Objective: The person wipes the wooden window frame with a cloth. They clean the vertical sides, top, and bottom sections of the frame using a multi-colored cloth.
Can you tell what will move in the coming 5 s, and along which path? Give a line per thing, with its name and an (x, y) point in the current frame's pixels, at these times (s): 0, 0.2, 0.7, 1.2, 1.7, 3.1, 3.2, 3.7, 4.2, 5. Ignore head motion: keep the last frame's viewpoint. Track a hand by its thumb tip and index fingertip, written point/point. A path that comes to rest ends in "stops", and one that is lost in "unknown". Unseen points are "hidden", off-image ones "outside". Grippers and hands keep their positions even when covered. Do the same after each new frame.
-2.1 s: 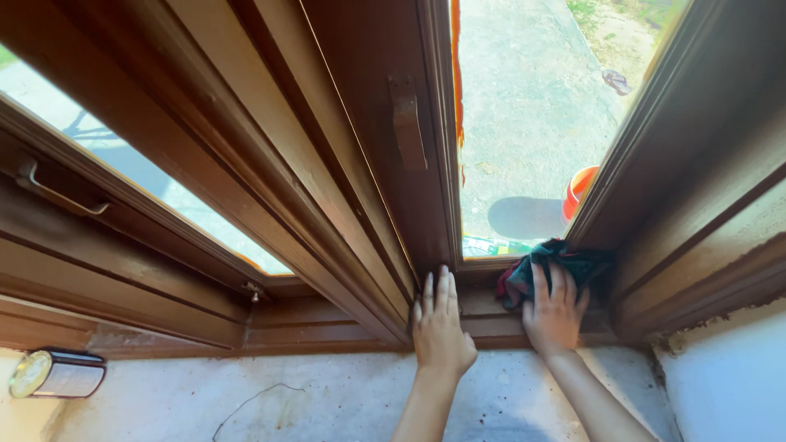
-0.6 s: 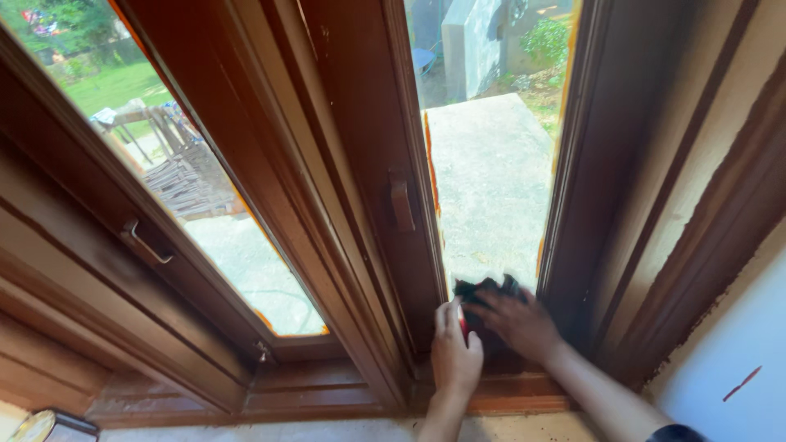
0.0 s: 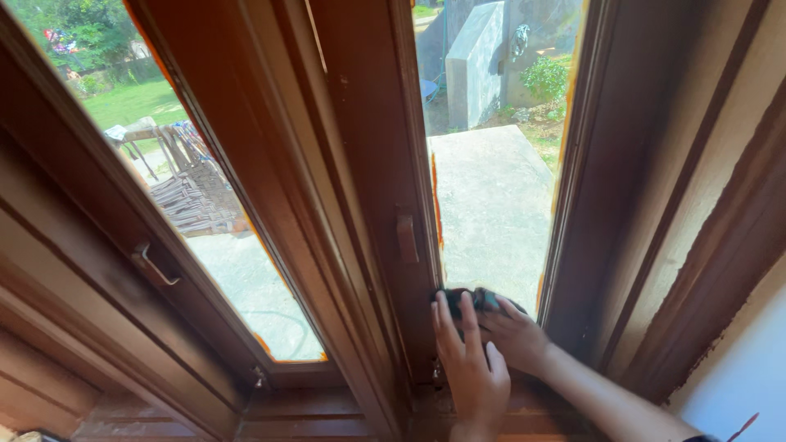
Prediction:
dark green and red cloth: (479, 309) (482, 276) (512, 60) (512, 252) (475, 37) (514, 18) (530, 70) outside (497, 77) (512, 79)
left hand: (487, 346)/(463, 295) (461, 315)/(452, 262) (418, 252)/(404, 191) (413, 250)/(404, 196) (418, 245)/(408, 199) (553, 8)/outside (591, 73)/outside outside (520, 90)/outside (550, 91)/(586, 20)
right hand: (483, 330)/(458, 307) (485, 299)/(466, 276) (479, 110)/(473, 46) (497, 280)/(482, 237) (433, 86)/(436, 17) outside outside outside outside outside

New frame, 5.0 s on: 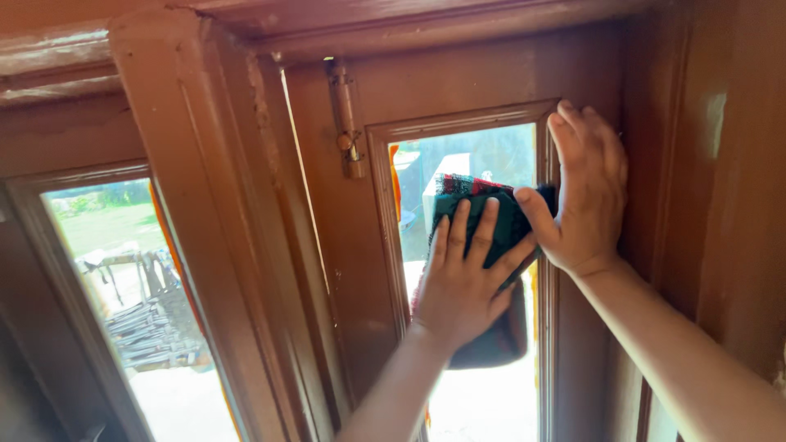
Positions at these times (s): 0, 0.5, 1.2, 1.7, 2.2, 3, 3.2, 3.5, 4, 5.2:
dark green and red cloth: (481, 268) (455, 195) (441, 271) (505, 239) (444, 234) (451, 333) (453, 262) (516, 282) (472, 328) (475, 327)
left hand: (514, 279)/(536, 233) (475, 193)/(496, 135) (459, 269)/(473, 214) (525, 246)/(525, 189) (463, 240)/(476, 173) (469, 336)/(484, 288) (466, 261)/(480, 211) (534, 296)/(528, 237) (487, 348)/(507, 291) (500, 348)/(509, 287)
right hand: (516, 185)/(556, 117) (516, 183)/(545, 126) (533, 176)/(541, 130) (529, 175)/(534, 132) (522, 180)/(533, 137) (528, 180)/(537, 142) (527, 177)/(535, 145) (526, 177)/(530, 143) (532, 177)/(529, 160) (515, 193)/(530, 146)

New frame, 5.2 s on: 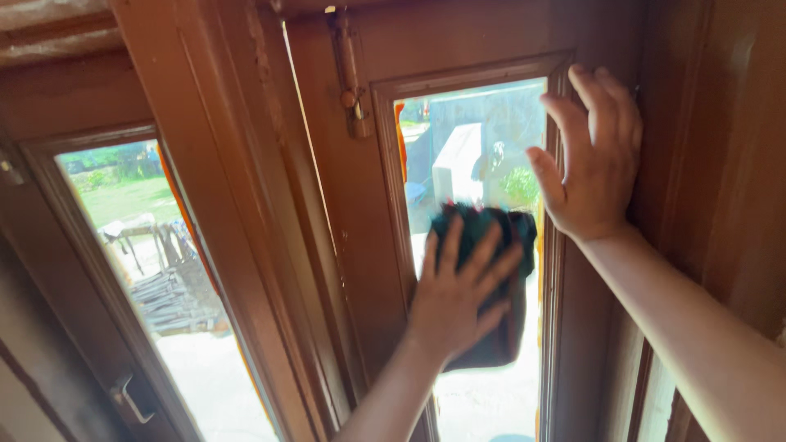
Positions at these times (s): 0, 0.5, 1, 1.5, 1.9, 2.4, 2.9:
dark green and red cloth: (481, 285) (443, 171) (487, 275) (482, 160) (492, 278) (482, 189) (469, 294)
left hand: (506, 306)/(518, 246) (487, 195)/(479, 117) (502, 309)/(528, 243) (526, 185)/(528, 105) (507, 318)/(546, 261) (526, 211)/(521, 129) (471, 295)/(487, 256)
right hand: (529, 146)/(546, 96) (529, 141)/(549, 100) (530, 146)/(529, 96) (528, 150)/(545, 89) (524, 162)/(551, 92) (538, 153)/(557, 95) (463, 294)/(464, 245)

